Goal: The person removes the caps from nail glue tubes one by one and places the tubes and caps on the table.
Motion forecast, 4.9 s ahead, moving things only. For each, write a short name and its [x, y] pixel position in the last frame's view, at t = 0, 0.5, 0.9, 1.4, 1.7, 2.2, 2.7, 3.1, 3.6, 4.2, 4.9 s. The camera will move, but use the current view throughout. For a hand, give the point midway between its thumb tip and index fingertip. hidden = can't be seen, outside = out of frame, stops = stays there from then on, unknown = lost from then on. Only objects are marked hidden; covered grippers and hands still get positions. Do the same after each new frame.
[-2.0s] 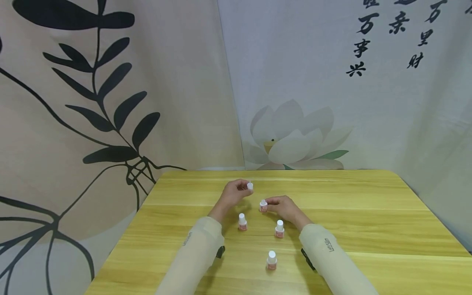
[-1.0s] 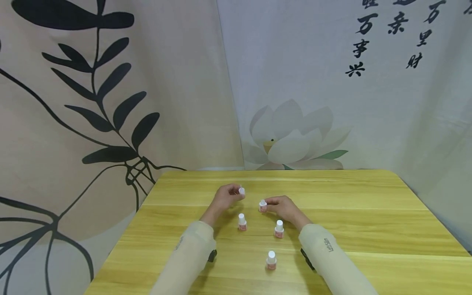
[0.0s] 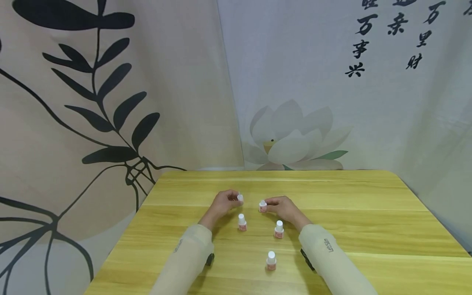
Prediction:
left hand: [238, 200] [238, 202] [239, 204] [239, 205] [239, 205] [238, 206] [236, 205] [231, 204] [228, 193] [232, 179] [254, 184]
right hand: [257, 205] [257, 205] [257, 205] [257, 205] [258, 205] [257, 205] [257, 206] [258, 207] [264, 207] [284, 203] [290, 204]

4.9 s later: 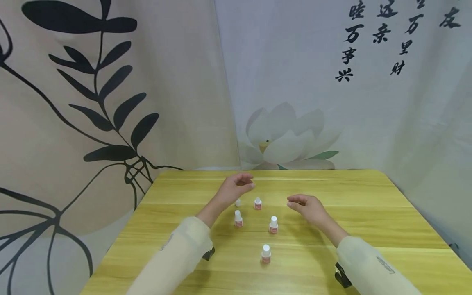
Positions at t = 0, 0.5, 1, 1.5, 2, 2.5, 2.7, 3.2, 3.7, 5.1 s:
left hand: [250, 181] [262, 199] [265, 210] [265, 220] [269, 224] [270, 227] stops
right hand: [284, 201] [283, 203] [279, 207] [275, 212] [271, 215] [269, 218] stops

